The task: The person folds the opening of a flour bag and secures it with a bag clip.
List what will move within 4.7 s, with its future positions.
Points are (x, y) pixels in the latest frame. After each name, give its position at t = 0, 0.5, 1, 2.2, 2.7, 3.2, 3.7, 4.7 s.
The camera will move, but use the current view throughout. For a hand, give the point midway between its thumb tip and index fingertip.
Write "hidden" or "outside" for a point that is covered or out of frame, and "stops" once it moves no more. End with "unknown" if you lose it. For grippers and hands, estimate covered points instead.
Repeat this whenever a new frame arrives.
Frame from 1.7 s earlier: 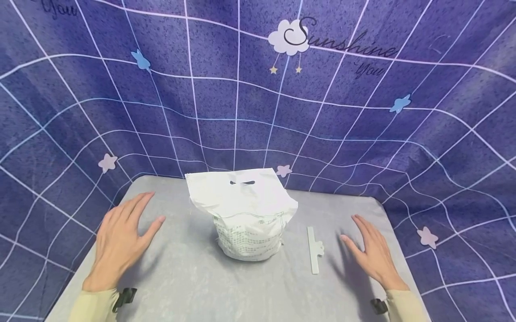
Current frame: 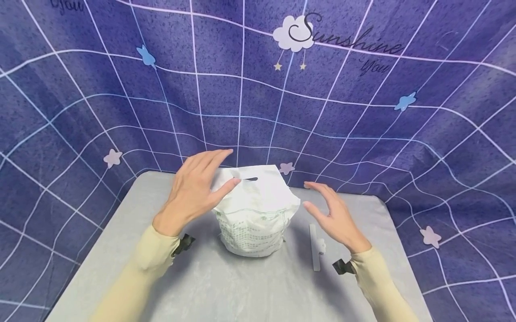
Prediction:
left hand: (230, 165) (248, 164) (259, 168) (258, 170) (259, 173) (259, 173) stops
right hand: (300, 192) (290, 191) (284, 196) (284, 202) (285, 203) (285, 202) (287, 198) (280, 188)

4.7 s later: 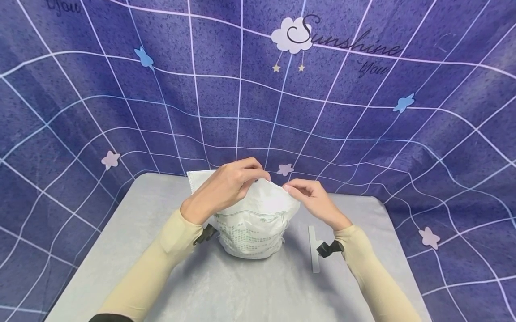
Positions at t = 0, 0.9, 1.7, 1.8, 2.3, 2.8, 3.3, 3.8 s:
left hand: (255, 178) (256, 178) (265, 174) (268, 176) (264, 184) stops
right hand: (279, 189) (273, 193) (272, 193) (272, 192) (272, 194) (272, 195) (272, 197) (280, 204)

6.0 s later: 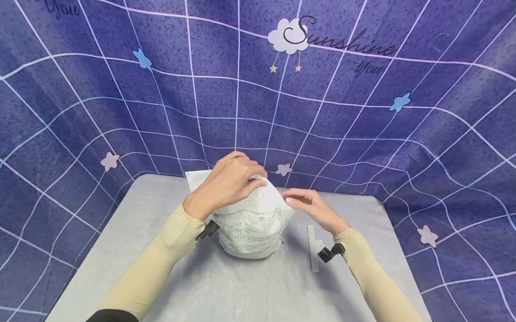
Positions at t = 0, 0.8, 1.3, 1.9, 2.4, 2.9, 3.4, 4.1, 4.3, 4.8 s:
right hand: (278, 199) (274, 204) (274, 202) (271, 197) (270, 197) (265, 188) (259, 181) stops

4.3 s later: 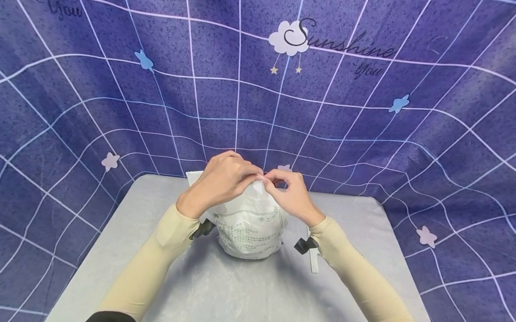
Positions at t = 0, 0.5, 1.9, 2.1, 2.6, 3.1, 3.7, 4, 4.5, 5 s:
right hand: (258, 182) (258, 185) (263, 190) (263, 191) (267, 194) (270, 198) (276, 204) (278, 206) (279, 208) (281, 210)

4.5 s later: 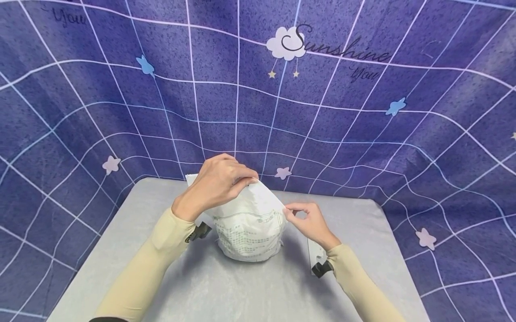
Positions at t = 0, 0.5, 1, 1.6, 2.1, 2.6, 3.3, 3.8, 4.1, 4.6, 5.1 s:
left hand: (252, 180) (251, 179) (250, 180) (253, 182) (280, 197) (287, 209) (282, 209) (282, 209) (281, 209) (281, 206) (275, 201)

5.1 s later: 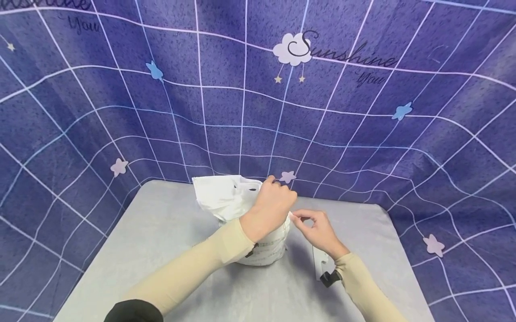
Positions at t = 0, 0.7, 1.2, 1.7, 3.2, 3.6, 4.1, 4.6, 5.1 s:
left hand: (280, 204) (273, 202) (264, 196) (261, 195) (253, 178) (257, 177) stops

